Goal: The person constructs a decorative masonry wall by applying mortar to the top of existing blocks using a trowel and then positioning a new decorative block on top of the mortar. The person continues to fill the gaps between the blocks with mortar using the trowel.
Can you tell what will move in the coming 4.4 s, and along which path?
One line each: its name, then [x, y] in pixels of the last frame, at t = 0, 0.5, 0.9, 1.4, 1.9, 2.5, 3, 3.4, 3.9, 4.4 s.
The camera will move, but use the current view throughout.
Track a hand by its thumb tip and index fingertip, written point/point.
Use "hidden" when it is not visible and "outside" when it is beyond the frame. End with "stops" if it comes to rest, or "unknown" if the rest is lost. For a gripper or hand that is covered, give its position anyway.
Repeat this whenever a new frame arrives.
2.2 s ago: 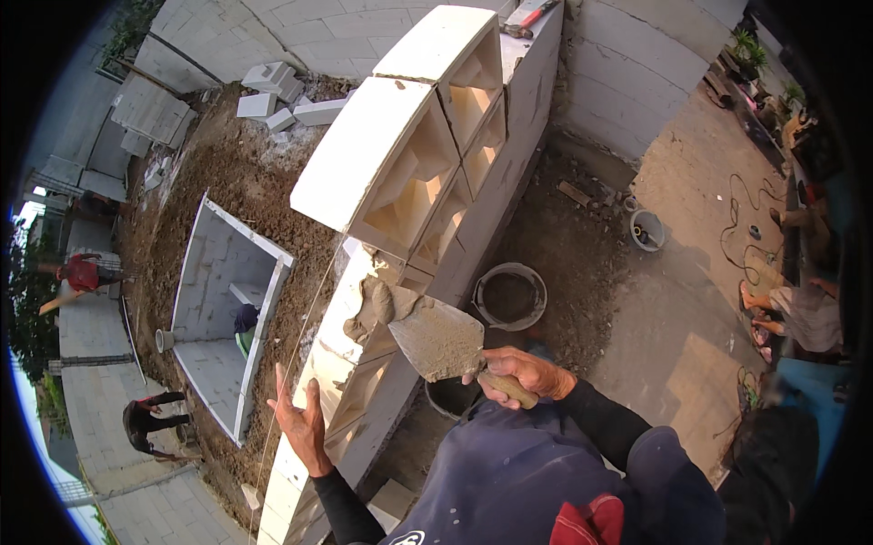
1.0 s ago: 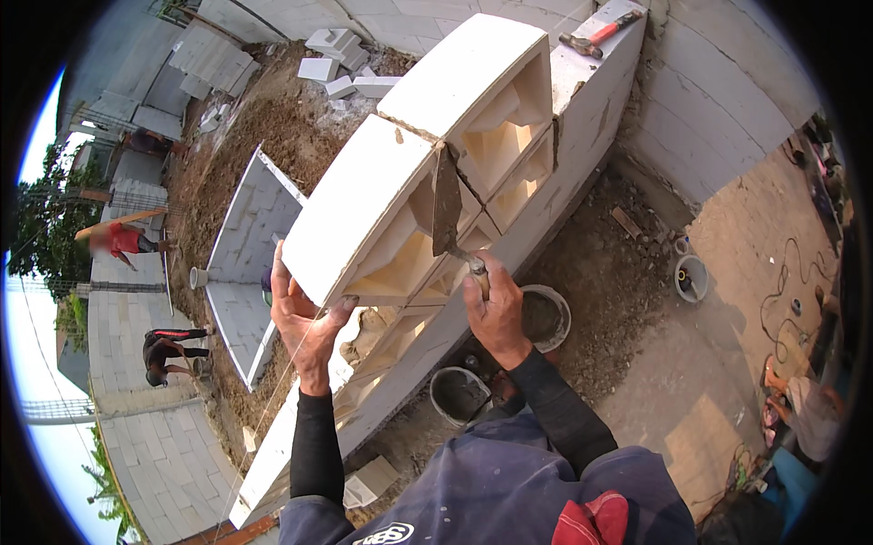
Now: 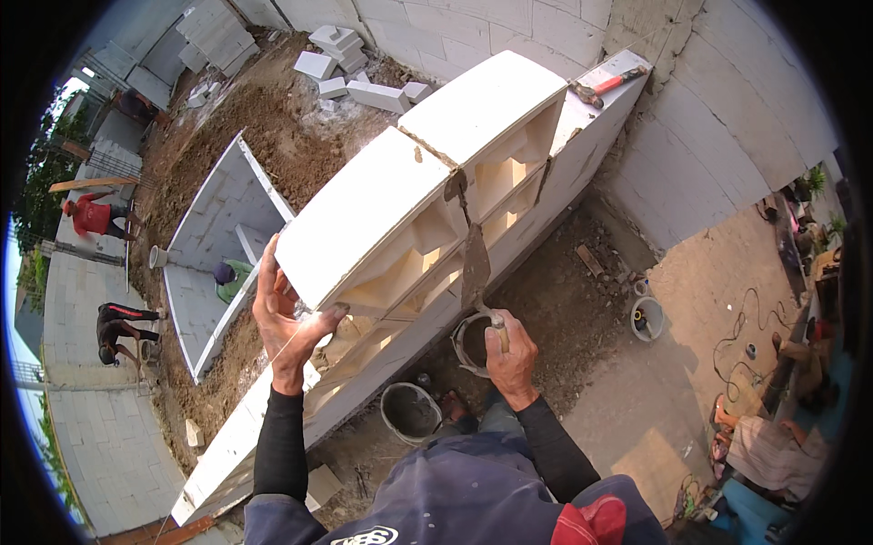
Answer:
steel masonry trowel with wooden handle: [476, 279] [377, 19] [341, 77] [350, 91] [378, 103] [370, 107] [554, 12] [442, 267] [432, 260] [433, 249]
left hand: [342, 307]/[278, 233] [371, 310]/[306, 234] [380, 337]/[320, 261] [391, 359]/[321, 272] [391, 360]/[311, 270] [371, 347]/[324, 275] [371, 330]/[305, 256] [340, 311]/[278, 238] [276, 321]/[300, 242] [265, 323]/[292, 243]
right hand: [488, 329]/[500, 309] [340, 7]/outside [326, 92]/[362, 69] [339, 108]/[377, 87] [368, 116]/[406, 92] [355, 118]/[394, 100] [584, 53]/[548, 61] [462, 317]/[455, 306] [455, 312]/[438, 307] [449, 298]/[452, 290]

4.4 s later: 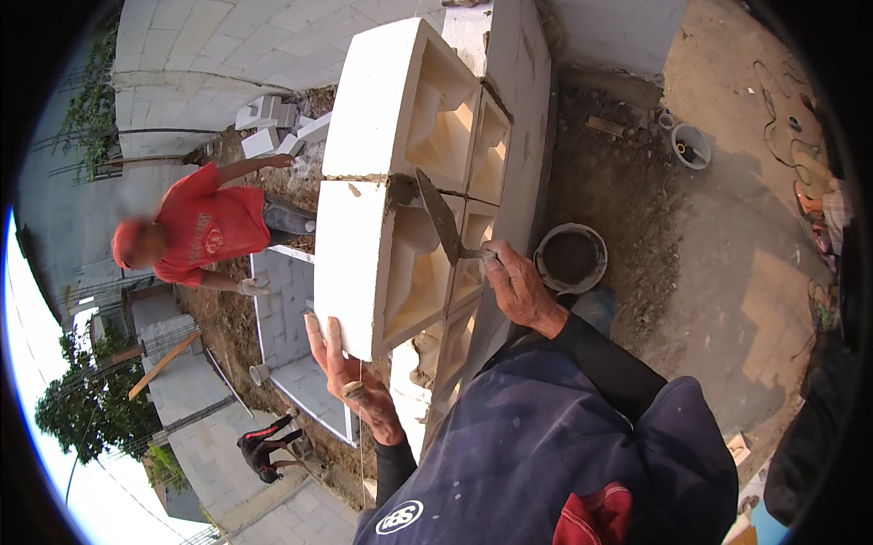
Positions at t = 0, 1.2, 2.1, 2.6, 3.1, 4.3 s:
steel masonry trowel with wooden handle: [446, 232] [445, 266] [466, 236] [438, 281] [440, 274] [460, 269]
left hand: [342, 394]/[330, 314] [386, 350]/[335, 317] [376, 355]/[330, 319] stops
right hand: [488, 263]/[486, 254] [484, 302]/[461, 333] [500, 272]/[499, 260] [480, 319]/[482, 315] [479, 318]/[480, 315] [486, 328]/[489, 320]

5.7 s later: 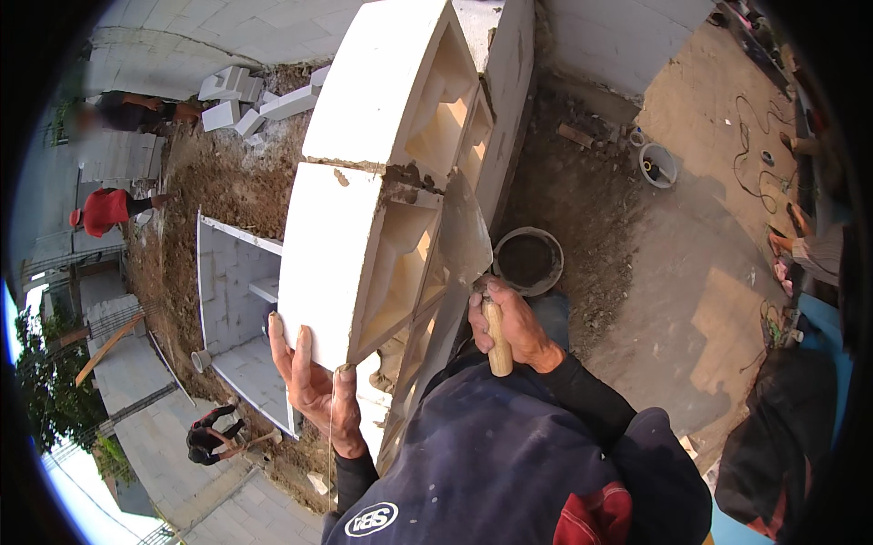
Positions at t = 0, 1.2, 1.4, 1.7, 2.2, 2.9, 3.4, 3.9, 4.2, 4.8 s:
steel masonry trowel with wooden handle: [468, 252] [439, 234] [422, 229] [425, 233] [434, 262] [440, 261] [421, 274] [453, 265] [461, 218] [432, 204]
left hand: [348, 370]/[300, 324] [358, 369]/[286, 339] [351, 368]/[280, 342] [350, 370]/[277, 342] [359, 364]/[293, 332] [363, 356]/[299, 322] [358, 356]/[298, 321] [359, 352]/[297, 317] [361, 355]/[298, 317] [379, 347]/[286, 312]
right hand: [489, 284]/[473, 304] [475, 264]/[471, 253] [461, 257]/[460, 245] [469, 262]/[467, 254] [477, 279]/[469, 280] [467, 291]/[458, 305] [456, 302]/[445, 314] [477, 292]/[466, 305] [485, 274]/[481, 276] [464, 269]/[461, 270]

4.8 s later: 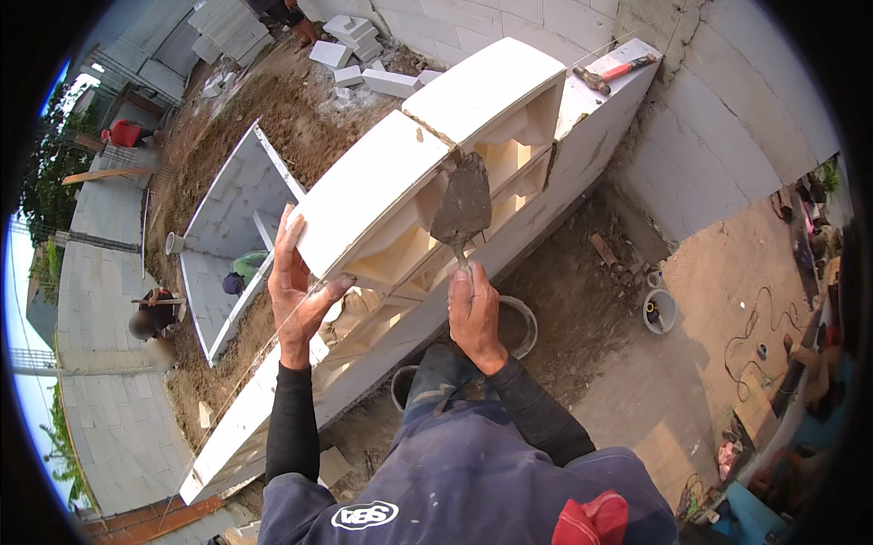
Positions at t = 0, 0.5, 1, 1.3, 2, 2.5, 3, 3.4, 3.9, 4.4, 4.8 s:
steel masonry trowel with wooden handle: [462, 211] [460, 257] [473, 337] [406, 321] [432, 327] [411, 328] [419, 339] [485, 236] [464, 208] [472, 211] [474, 253]
left hand: [355, 289]/[301, 215] [360, 285]/[309, 214] [288, 300]/[256, 265] [249, 355]/[233, 336] [308, 427]/[297, 416] [315, 433]/[308, 423] [304, 412]/[295, 399] [317, 405]/[308, 392] [328, 403]/[318, 389] stops
right hand: [457, 275]/[453, 277] [472, 312]/[468, 309] [482, 377]/[486, 364] [416, 365]/[422, 351] [451, 375]/[459, 354] [432, 375]/[440, 354] [430, 384]/[436, 370] [481, 293]/[497, 273] [474, 269]/[491, 249] [487, 259]/[501, 238] [486, 290]/[490, 275]

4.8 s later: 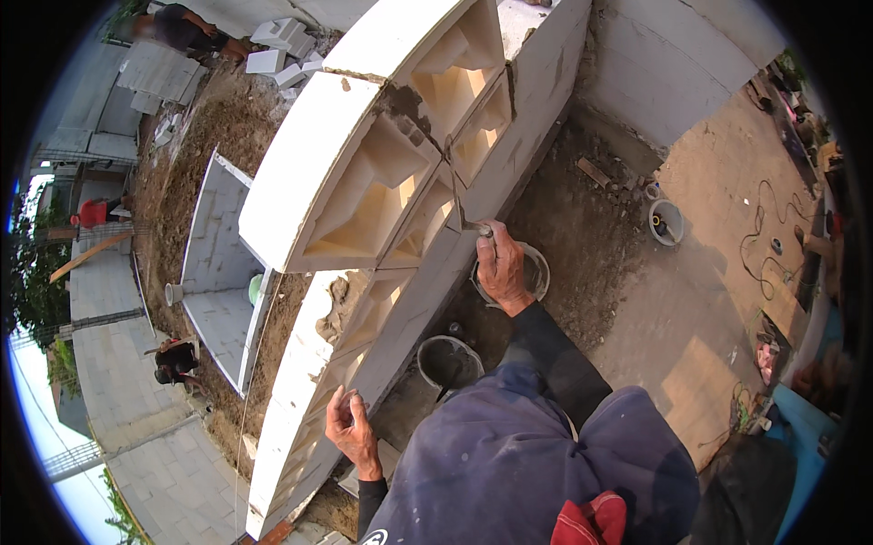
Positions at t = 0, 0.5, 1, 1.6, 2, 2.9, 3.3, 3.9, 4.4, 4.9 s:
steel masonry trowel with wooden handle: [457, 202] [436, 209] [447, 211] [431, 190] [467, 198] [470, 196] [445, 184] [430, 157] [440, 278] [344, 323]
left hand: [353, 398]/[340, 387] [353, 412]/[341, 402] [364, 413]/[353, 402] [372, 411]/[361, 400] [376, 415]/[366, 406] [385, 409]/[374, 400] [382, 412]/[371, 404] [397, 428]/[391, 426] [409, 444]/[404, 440] [412, 457]/[403, 455]
right hand: [481, 237]/[480, 221] [456, 242]/[462, 224] [461, 258]/[453, 255] [454, 244]/[433, 247] [483, 246]/[475, 238] [471, 251]/[470, 248] [457, 241]/[458, 238] [448, 222]/[443, 222] [482, 323]/[474, 306] [381, 359]/[382, 342]

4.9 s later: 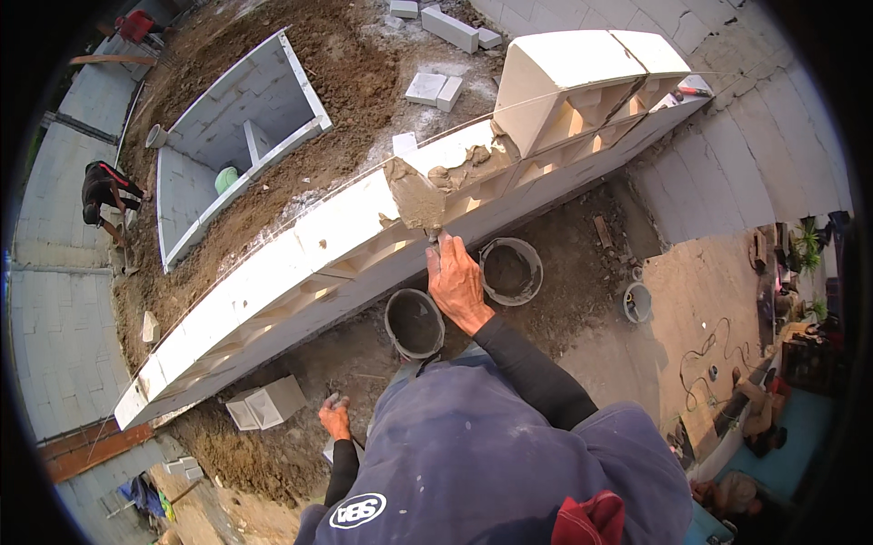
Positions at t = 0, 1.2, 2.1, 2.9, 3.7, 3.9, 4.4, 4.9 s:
steel masonry trowel with wooden handle: [417, 200] [455, 260] [580, 206] [568, 159] [645, 186] [661, 139] [650, 70] [628, 83]
left hand: [346, 400]/[335, 395] [336, 398]/[334, 396] [342, 395]/[338, 392] [342, 397]/[337, 395] [403, 354]/[396, 346] [401, 353]/[396, 352] [442, 393]/[440, 394] [538, 398]/[536, 399]
right hand: [432, 253]/[442, 238] [478, 310]/[480, 298] [579, 242]/[560, 244] [565, 193]/[549, 195] [648, 213]/[654, 205] [674, 181]/[681, 170] [671, 110]/[675, 96] [657, 117]/[657, 101]

